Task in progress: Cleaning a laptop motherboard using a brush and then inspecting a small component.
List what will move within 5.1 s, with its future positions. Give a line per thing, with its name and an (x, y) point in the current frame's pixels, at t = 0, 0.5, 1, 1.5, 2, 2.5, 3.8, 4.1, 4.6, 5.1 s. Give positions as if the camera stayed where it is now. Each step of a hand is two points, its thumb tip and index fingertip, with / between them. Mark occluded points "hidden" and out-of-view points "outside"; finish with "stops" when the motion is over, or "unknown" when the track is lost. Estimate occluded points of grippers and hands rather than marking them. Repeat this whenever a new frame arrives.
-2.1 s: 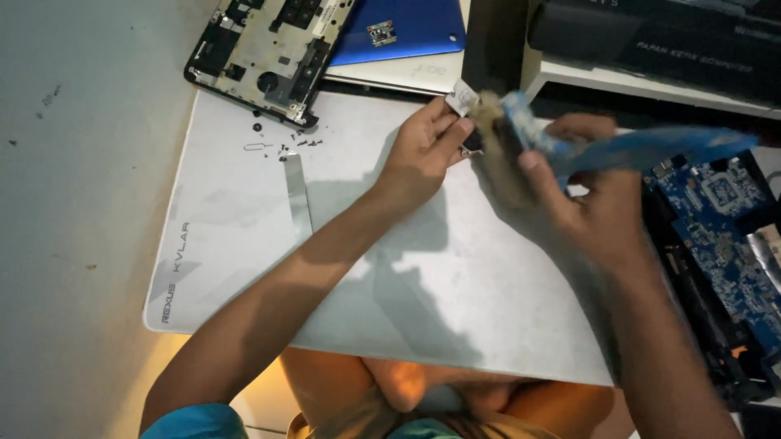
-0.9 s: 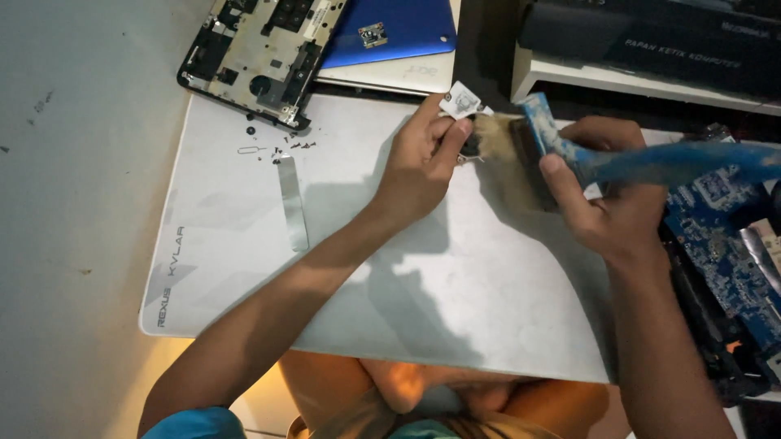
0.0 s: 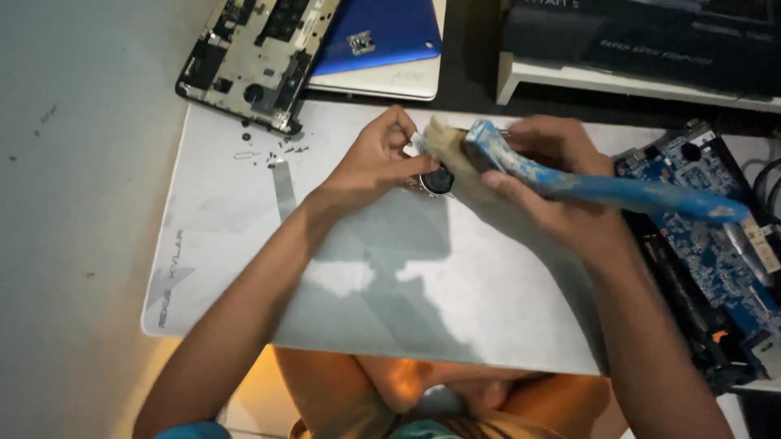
blue-handled paintbrush: (564, 185) (561, 182) (528, 180) (524, 191) (535, 202) (537, 192) (543, 182) (532, 193) (555, 184) (541, 183)
small laptop cooling fan: (433, 172) (430, 156) (431, 156) (426, 155) (423, 154) (432, 152) (432, 144) (433, 146) (431, 149) (429, 152)
left hand: (439, 161)/(411, 140) (433, 147)/(399, 136) (430, 152)/(405, 136) (434, 153)/(405, 140) (430, 148)/(400, 138) (429, 146)/(405, 135) (433, 138)/(435, 112) (439, 152)/(440, 114) (431, 141)/(433, 120) (435, 138)/(437, 121)
right hand: (489, 179)/(513, 128) (498, 180)/(517, 143) (485, 173)/(482, 147) (478, 186)/(473, 152) (483, 198)/(475, 157) (479, 174)/(485, 142) (501, 171)/(499, 138) (475, 177)/(478, 151) (497, 168)/(497, 139) (488, 172)/(486, 144)

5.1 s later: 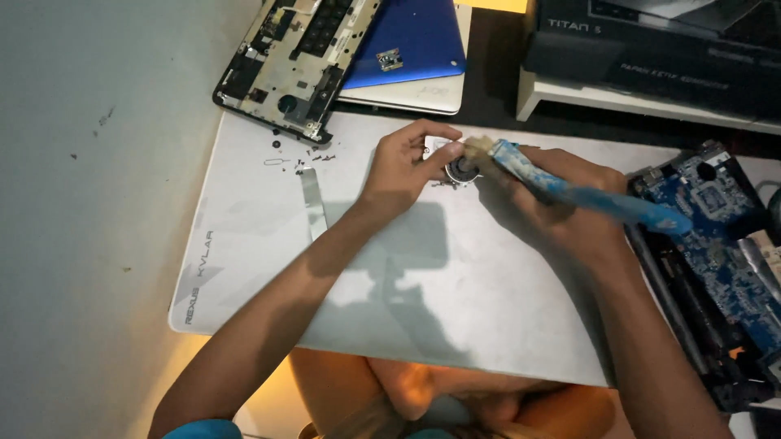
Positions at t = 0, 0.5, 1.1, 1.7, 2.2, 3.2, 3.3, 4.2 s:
blue-handled paintbrush: (564, 193) (588, 194) (555, 190) (565, 192) (558, 184) (556, 189) (573, 199) (554, 191)
left hand: (461, 147)/(462, 130) (456, 147)/(457, 123) (458, 153)/(458, 134) (462, 153)/(461, 132) (466, 164)/(459, 121) (459, 155)/(459, 129) stops
right hand: (512, 180)/(510, 154) (522, 179)/(523, 153) (520, 173)/(524, 146) (522, 192)/(520, 158) (522, 181)/(524, 152) (513, 179)/(515, 163) (508, 184)/(511, 165) (507, 181)/(509, 155)

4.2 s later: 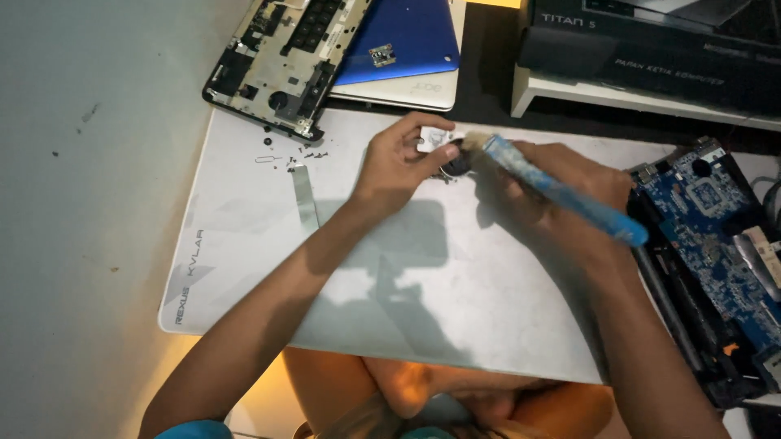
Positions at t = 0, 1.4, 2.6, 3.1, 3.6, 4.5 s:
blue-handled paintbrush: (549, 188) (562, 195) (586, 208) (559, 189) (575, 196) (574, 204)
right hand: (501, 178)/(503, 152) (498, 181)/(502, 153) (509, 180)/(510, 155) (512, 171)/(510, 154) (514, 174)/(519, 156) (526, 173)/(511, 155)

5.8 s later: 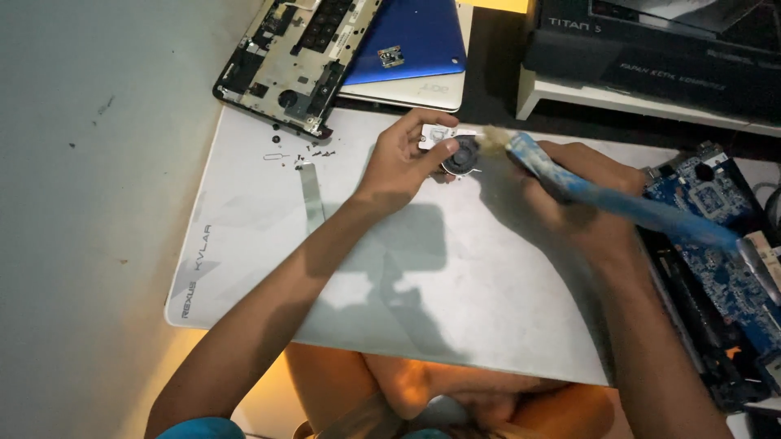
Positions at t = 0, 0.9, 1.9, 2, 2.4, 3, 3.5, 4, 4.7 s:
blue-handled paintbrush: (592, 195) (562, 190) (554, 190) (580, 198) (589, 204) (587, 197) (577, 196) (566, 189) (596, 194)
right hand: (527, 174)/(525, 151) (525, 179)/(530, 148) (531, 182)/(526, 151) (535, 180)/(518, 157) (522, 184)/(525, 193) (525, 180)/(524, 148) (517, 182)/(521, 170) (519, 188)/(523, 148) (528, 169)/(534, 149)

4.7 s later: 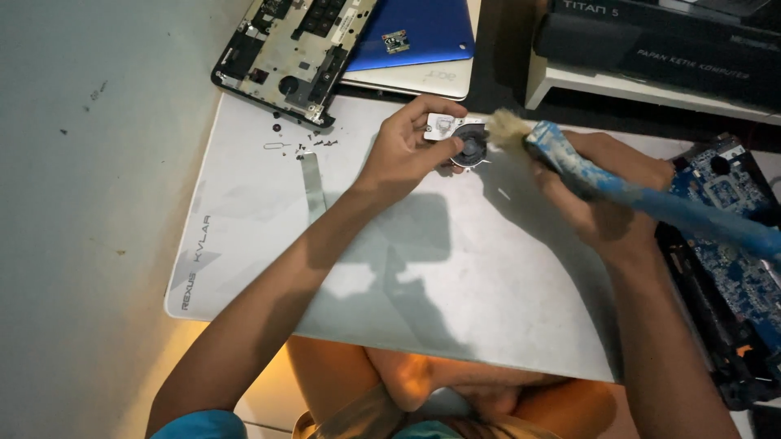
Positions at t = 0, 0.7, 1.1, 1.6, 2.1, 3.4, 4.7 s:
blue-handled paintbrush: (610, 187) (571, 185) (587, 187) (602, 200) (604, 197) (561, 189) (568, 207)
left hand: (463, 140)/(464, 115) (455, 130)/(459, 112) (458, 131)/(461, 114) (462, 134)/(467, 121) (468, 140)/(471, 127) (469, 140)/(468, 126) (472, 148)/(470, 135)
right hand: (539, 160)/(546, 139) (529, 179)/(528, 154) (531, 181)/(529, 144) (525, 182)/(529, 156) (527, 185)/(526, 151) (513, 191)/(520, 164) (509, 205)/(506, 174)

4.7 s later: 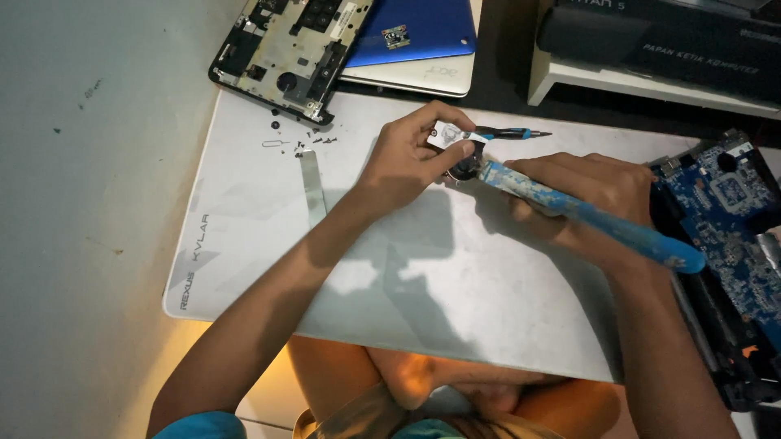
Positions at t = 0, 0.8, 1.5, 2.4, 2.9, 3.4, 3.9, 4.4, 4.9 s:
blue-handled paintbrush: (570, 206) (582, 190) (580, 187) (565, 203) (563, 190) (579, 196) (557, 204) (551, 203) (553, 186)
small laptop cooling fan: (460, 151) (458, 147) (456, 136) (464, 151) (464, 154) (460, 146) (457, 153) (463, 157) (460, 151)
left hand: (472, 146)/(471, 132) (469, 141)/(473, 122) (466, 129)/(461, 111) (474, 150)/(477, 136) (472, 149)/(478, 135) (466, 138)/(472, 126) (468, 146)/(474, 136) (472, 148)/(477, 139) (469, 147)/(474, 132)
right hand: (510, 205)/(507, 173) (529, 178)/(533, 151) (529, 179)/(532, 149) (510, 197)/(515, 162) (523, 179)/(522, 160) (518, 196)/(528, 155) (507, 199)/(500, 175) (500, 194)/(511, 155) (523, 183)/(519, 160)

